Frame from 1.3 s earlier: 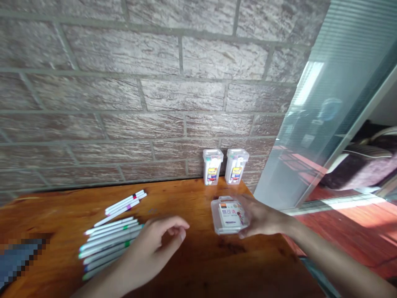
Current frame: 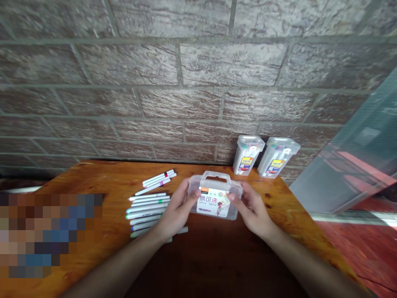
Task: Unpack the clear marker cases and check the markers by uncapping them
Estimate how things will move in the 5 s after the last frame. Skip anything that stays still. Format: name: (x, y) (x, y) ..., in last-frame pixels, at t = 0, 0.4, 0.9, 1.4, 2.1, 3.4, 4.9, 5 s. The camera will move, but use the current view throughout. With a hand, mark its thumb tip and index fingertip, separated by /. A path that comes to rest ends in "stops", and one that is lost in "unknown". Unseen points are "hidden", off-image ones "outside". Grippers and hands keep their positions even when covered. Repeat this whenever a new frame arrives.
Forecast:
flat clear marker case with handle: (215, 198) (214, 190) (215, 196) (222, 186) (214, 199) (215, 218) (209, 216) (211, 215)
left hand: (200, 189)/(203, 184) (199, 192)/(200, 180) (201, 189)/(201, 181) (200, 190)/(197, 177) (204, 192)/(206, 185) (199, 189)/(200, 203) (192, 185)/(194, 193) (190, 181)/(195, 189)
right hand: (229, 194)/(227, 189) (231, 195)/(231, 183) (232, 192)/(231, 175) (232, 201)/(238, 188) (232, 204)/(230, 188) (234, 193)/(224, 201) (219, 210)/(211, 204) (220, 208)/(216, 207)

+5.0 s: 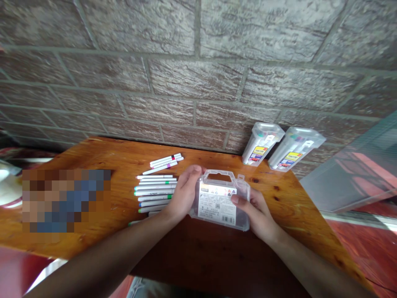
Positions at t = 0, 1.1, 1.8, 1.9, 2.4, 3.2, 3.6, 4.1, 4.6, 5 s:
flat clear marker case with handle: (220, 201) (220, 182) (219, 184) (219, 184) (219, 184) (213, 180) (206, 173) (208, 169) (228, 184) (238, 200)
left hand: (201, 165)/(204, 174) (213, 177)/(210, 162) (198, 164)/(215, 164) (197, 164)/(215, 165) (195, 164)/(213, 164) (186, 157)/(193, 147) (179, 153)/(183, 140) (184, 155)/(179, 147) (202, 175)/(198, 159) (211, 185)/(210, 173)
right hand: (231, 195)/(225, 194) (243, 176)/(242, 167) (236, 180)/(234, 166) stops

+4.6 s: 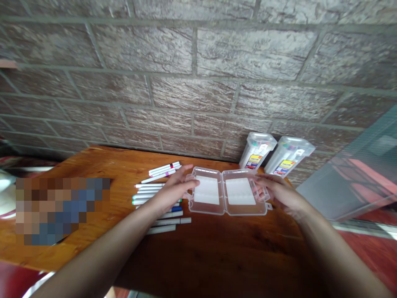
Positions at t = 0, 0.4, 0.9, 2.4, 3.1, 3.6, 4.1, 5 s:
flat clear marker case with handle: (224, 192) (234, 208) (232, 205) (233, 211) (233, 211) (234, 206) stops
left hand: (200, 183)/(196, 167) (208, 193)/(208, 182) (208, 191)/(207, 179) (204, 191)/(209, 191) (206, 193)/(211, 194) (212, 205)/(216, 205) (215, 213)/(219, 214) (209, 201)/(213, 207)
right hand: (251, 179)/(251, 182) (258, 187)/(259, 186) (254, 189)/(254, 184) (257, 187)/(254, 190) (248, 185)/(246, 184) (229, 217)/(222, 189) (230, 208)/(225, 187) (256, 178)/(252, 183)

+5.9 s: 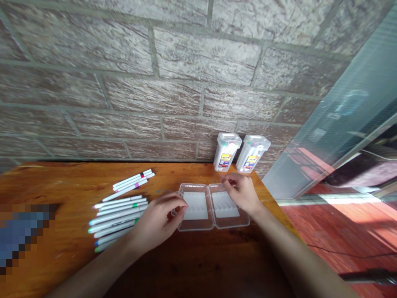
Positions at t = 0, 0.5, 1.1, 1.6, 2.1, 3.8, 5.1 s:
tall clear marker case: (226, 151) (226, 151) (226, 151) (226, 151) (224, 152) (168, 205) (156, 212)

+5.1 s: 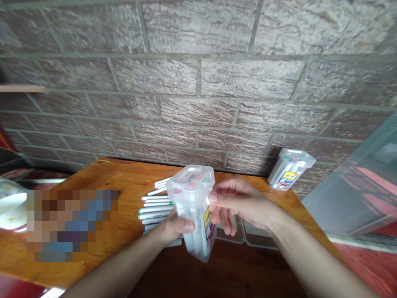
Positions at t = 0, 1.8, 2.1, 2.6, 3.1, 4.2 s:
tall clear marker case: (195, 212) (223, 261) (224, 257) (222, 247) (223, 246) (232, 244)
right hand: (205, 200)/(212, 212) (210, 178)/(223, 217) (208, 177)/(218, 211) (209, 188)/(223, 202) (210, 195)/(226, 207) (221, 180)/(229, 194)

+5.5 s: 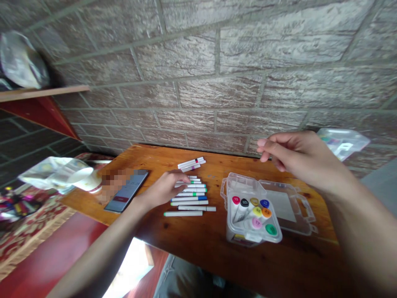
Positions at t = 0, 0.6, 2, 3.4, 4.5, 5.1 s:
white marker with green ends: (192, 190) (192, 190) (227, 148) (247, 135) (252, 165) (247, 166)
left hand: (187, 185)/(190, 184) (186, 189)/(189, 188) (225, 153)/(223, 152) (233, 126)/(234, 131) (232, 163)/(235, 158) (224, 160)/(229, 161)
right hand: (255, 141)/(261, 159) (250, 144)/(258, 161) (253, 137)/(252, 144) (261, 135)/(261, 133) (275, 167)/(270, 164) (270, 174)/(267, 163)

